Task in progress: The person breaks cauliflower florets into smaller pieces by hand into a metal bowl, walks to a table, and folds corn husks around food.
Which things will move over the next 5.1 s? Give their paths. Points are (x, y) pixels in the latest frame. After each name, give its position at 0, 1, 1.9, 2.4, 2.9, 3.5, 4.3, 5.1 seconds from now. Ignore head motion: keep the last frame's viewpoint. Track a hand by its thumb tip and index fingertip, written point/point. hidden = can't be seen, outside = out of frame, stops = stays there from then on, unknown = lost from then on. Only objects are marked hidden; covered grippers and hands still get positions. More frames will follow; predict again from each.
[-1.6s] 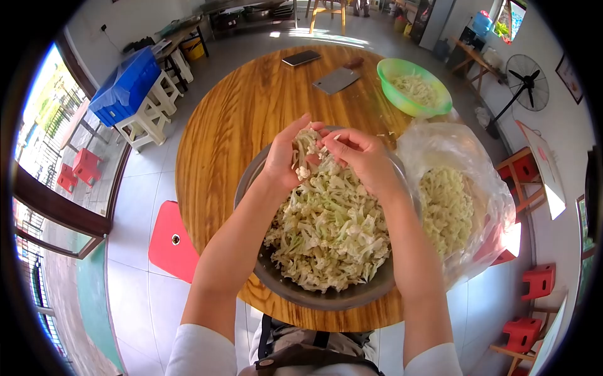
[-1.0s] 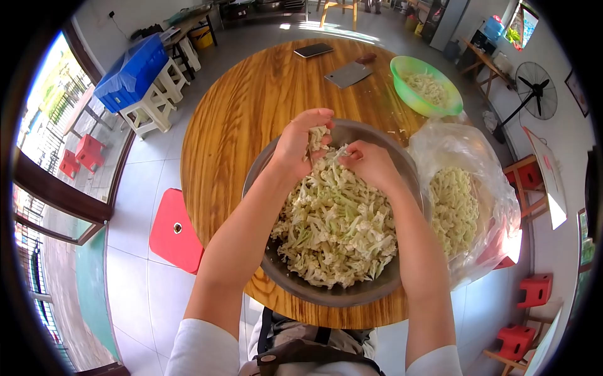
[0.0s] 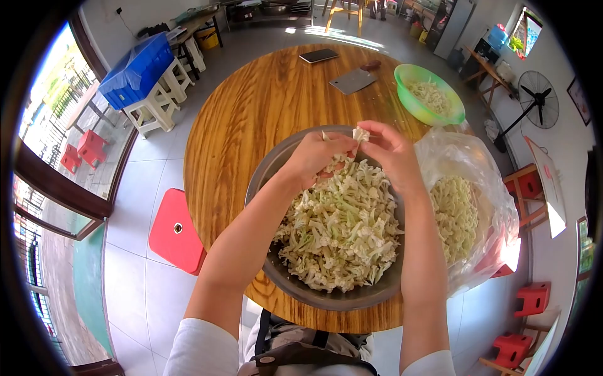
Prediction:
handful of cauliflower florets: (334, 164) (333, 141) (332, 141) (332, 142) (336, 157) (336, 143) (342, 155) (341, 182)
white cauliflower floret: (361, 135) (361, 130) (355, 134) (353, 136) (351, 136) (356, 133) (353, 133) (387, 143)
left hand: (353, 140)/(353, 151) (359, 144)/(355, 150) (356, 140)/(352, 145) (355, 143)/(351, 149) (348, 137)/(350, 147) (359, 143)/(352, 145) (348, 134)/(349, 144) (370, 173)/(354, 185)
right hand: (364, 144)/(360, 126) (375, 127)/(366, 117) (364, 132)/(364, 132) (360, 135)/(360, 132) (358, 133)/(356, 133) (363, 131)/(361, 131) (366, 128)/(365, 128) (392, 123)/(380, 132)

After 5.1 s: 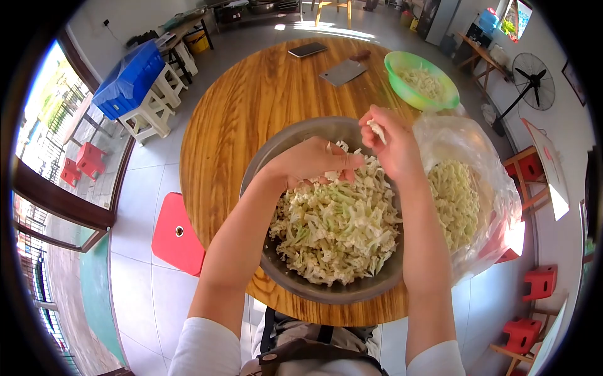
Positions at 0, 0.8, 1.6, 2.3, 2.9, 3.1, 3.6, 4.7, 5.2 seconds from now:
handful of cauliflower florets: (332, 173) (315, 135) (324, 147) (320, 143) (322, 149) (322, 153) (301, 139) (316, 143) (325, 154)
thin-stemmed cauliflower floret: hidden hidden hidden hidden (347, 120) (349, 119) (343, 166) hidden hidden
branched cauliflower floret: hidden hidden hidden hidden hidden hidden hidden (336, 127) (340, 141)
left hand: (360, 162)/(346, 175) (315, 103)/(335, 112) (326, 114)/(338, 131) (320, 108)/(341, 125) (335, 113)/(343, 123) (340, 125)/(340, 121) (293, 108)/(316, 117) (310, 105)/(337, 118) (331, 116)/(343, 129)
right hand: (379, 108)/(367, 119) (339, 132)/(336, 131) (336, 135)/(334, 133) (347, 133)/(340, 131) (362, 118)/(355, 117) (365, 116)/(358, 115) (349, 139)/(339, 147) (358, 115)/(350, 123) (357, 116)/(354, 135)

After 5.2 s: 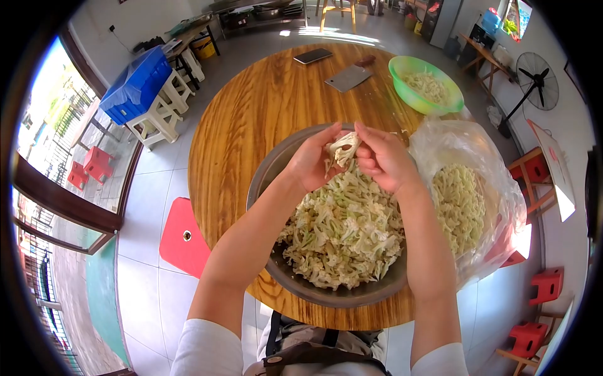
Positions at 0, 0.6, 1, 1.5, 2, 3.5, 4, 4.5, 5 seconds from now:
handful of cauliflower florets: (330, 160) (333, 160) (326, 157) (317, 154) (312, 151) (320, 145) (311, 140) hidden hidden
branched cauliflower floret: (345, 148) (357, 139) (357, 128) (335, 130) (331, 137) (333, 128) (348, 129) hidden hidden
left hand: (336, 123)/(347, 135) (343, 136)/(347, 135) (339, 136)/(341, 127) (321, 120)/(329, 121) (318, 123)/(327, 124) (320, 124)/(332, 113) (299, 118)/(316, 114) (313, 112)/(332, 120) (323, 124)/(333, 130)
right hand: (361, 122)/(358, 141) (376, 116)/(372, 128) (376, 117)/(372, 109) (383, 109)/(371, 127) (356, 130)/(367, 147) (334, 144)/(340, 129) (363, 124)/(358, 125) (371, 113)/(361, 125) (357, 124)/(355, 139)

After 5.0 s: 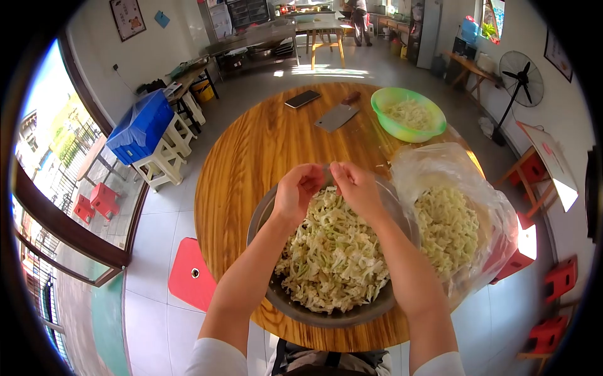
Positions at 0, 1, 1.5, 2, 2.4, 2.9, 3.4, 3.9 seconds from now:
left hand: (307, 168)/(317, 172) (335, 191)/(333, 196) (335, 189)/(334, 198) (335, 192)/(333, 197) (333, 186)/(328, 182) (428, 224)/(438, 214) (463, 232)/(465, 201) (451, 240)/(463, 219)
right hand: (334, 165)/(335, 178) (325, 213)/(325, 212) (326, 213)/(328, 212) (324, 214)/(329, 212) (324, 208)/(331, 209) (320, 209)/(321, 208) (326, 210)/(325, 207) (319, 206)/(318, 207)

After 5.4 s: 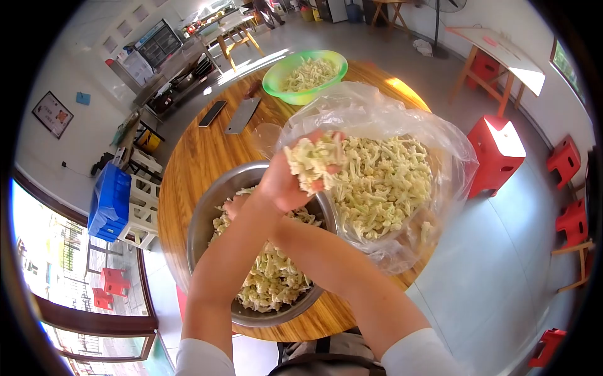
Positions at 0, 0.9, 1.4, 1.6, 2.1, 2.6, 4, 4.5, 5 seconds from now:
handful of cauliflower florets: (314, 162) (202, 192) (198, 192) (203, 193) (204, 196) (218, 198) (202, 192) (212, 200) (206, 206)
left hand: (313, 133)/(334, 131) (192, 183)/(199, 181) (187, 181)/(194, 177) (192, 179)/(200, 177) (195, 181)/(202, 184) (209, 183)/(217, 178) (192, 179)/(200, 177) (197, 178)/(213, 180) (201, 182)/(209, 180)
right hand: (235, 218)/(235, 211) (221, 162)/(222, 177) (209, 172)/(212, 173) (214, 168)/(217, 174) (212, 175)/(214, 173) (215, 167)/(217, 162) (201, 175)/(206, 179) (215, 188)/(218, 183) (208, 173)/(212, 173)

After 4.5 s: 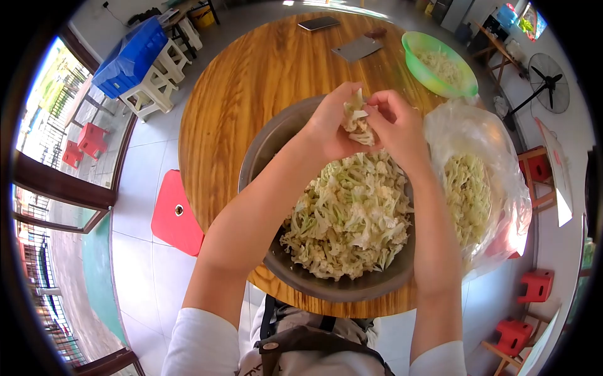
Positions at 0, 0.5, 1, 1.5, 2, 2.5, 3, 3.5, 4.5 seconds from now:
handful of cauliflower florets: (357, 120) (346, 122) (347, 122) (335, 102) (352, 121) (350, 124) (349, 119) (351, 126) (339, 113)
left hand: (362, 84)/(375, 102) (372, 93)/(373, 98) (371, 94)/(374, 101) (331, 65)/(352, 82) (358, 79)/(368, 100) (357, 80)/(366, 98) (349, 67)/(368, 97) (359, 72)/(371, 106) (330, 60)/(361, 86)
right hand: (367, 110)/(369, 106) (387, 92)/(381, 93) (399, 88)/(387, 84) (380, 125)/(364, 132) (390, 94)/(383, 94) (379, 98)/(372, 93) (389, 108)/(378, 103) (367, 109)/(363, 100) (388, 114)/(375, 114)

